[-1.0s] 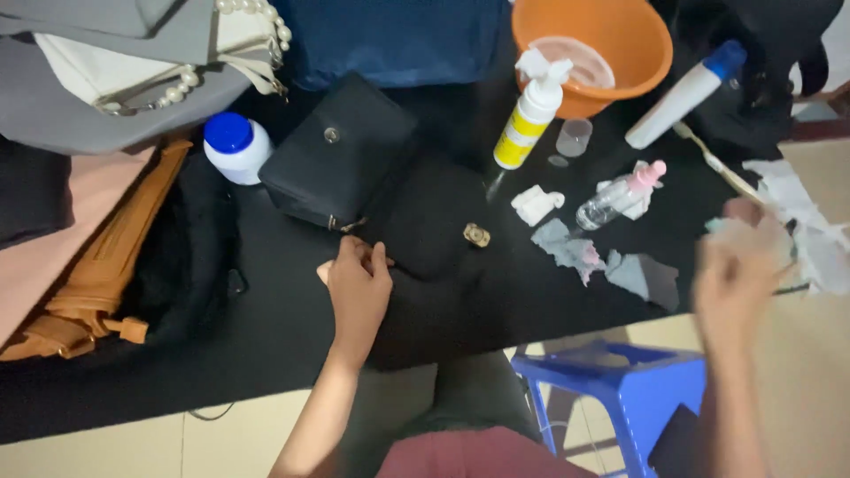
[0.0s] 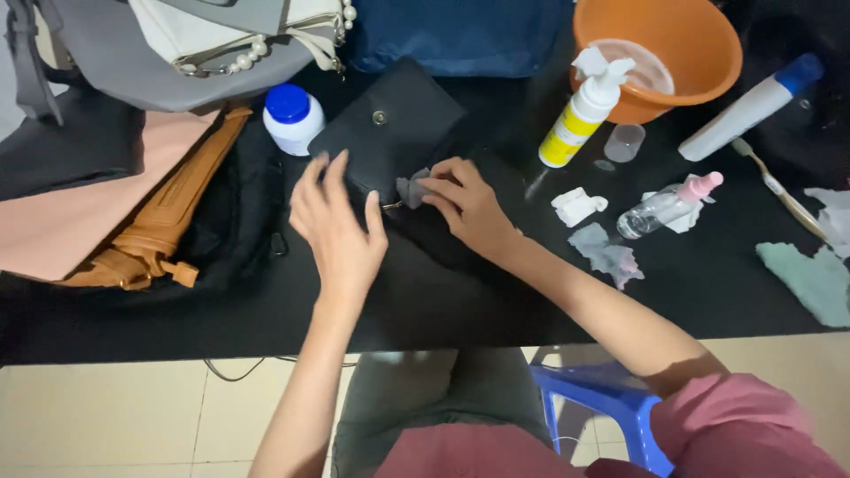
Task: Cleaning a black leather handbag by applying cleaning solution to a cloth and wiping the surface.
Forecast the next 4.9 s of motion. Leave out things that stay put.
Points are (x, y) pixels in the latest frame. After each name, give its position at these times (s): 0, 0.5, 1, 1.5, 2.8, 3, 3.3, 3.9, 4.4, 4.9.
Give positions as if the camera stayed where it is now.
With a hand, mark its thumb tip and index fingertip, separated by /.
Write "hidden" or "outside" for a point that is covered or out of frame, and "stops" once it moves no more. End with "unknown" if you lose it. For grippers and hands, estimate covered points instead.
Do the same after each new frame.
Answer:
small grey wiping cloth: (413, 190) (393, 212) (414, 231) (455, 272) (487, 161) (435, 221) (509, 170) (500, 188) (416, 210) (413, 217)
left hand: (372, 196)/(347, 161) (380, 199)/(388, 166) (385, 198)/(389, 166) (383, 199)/(390, 169) (399, 228)/(356, 196) (400, 226)/(355, 194) (403, 227)/(356, 196) (409, 228)/(356, 196) (405, 229)/(353, 196) (403, 233)/(356, 195)
right hand: (426, 193)/(419, 182) (406, 209)/(392, 205) (427, 231)/(412, 233) (472, 274)/(456, 278) (478, 177)/(477, 173) (443, 225)/(442, 223) (503, 178)/(503, 175) (495, 196)/(496, 191) (409, 203)/(412, 200) (410, 215)/(411, 209)

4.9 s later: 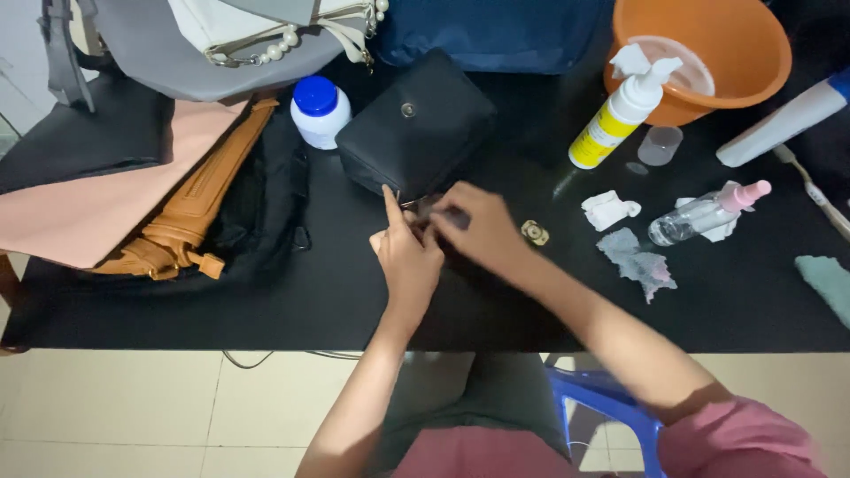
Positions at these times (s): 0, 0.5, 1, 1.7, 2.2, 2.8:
small grey wiping cloth: (441, 212) (467, 196) (491, 179) (442, 209) (452, 244) (471, 227)
right hand: (438, 211)/(439, 205) (460, 200)/(462, 196) (481, 185)/(484, 185) (448, 201)/(446, 199) (459, 258)/(456, 254) (474, 237)/(471, 230)

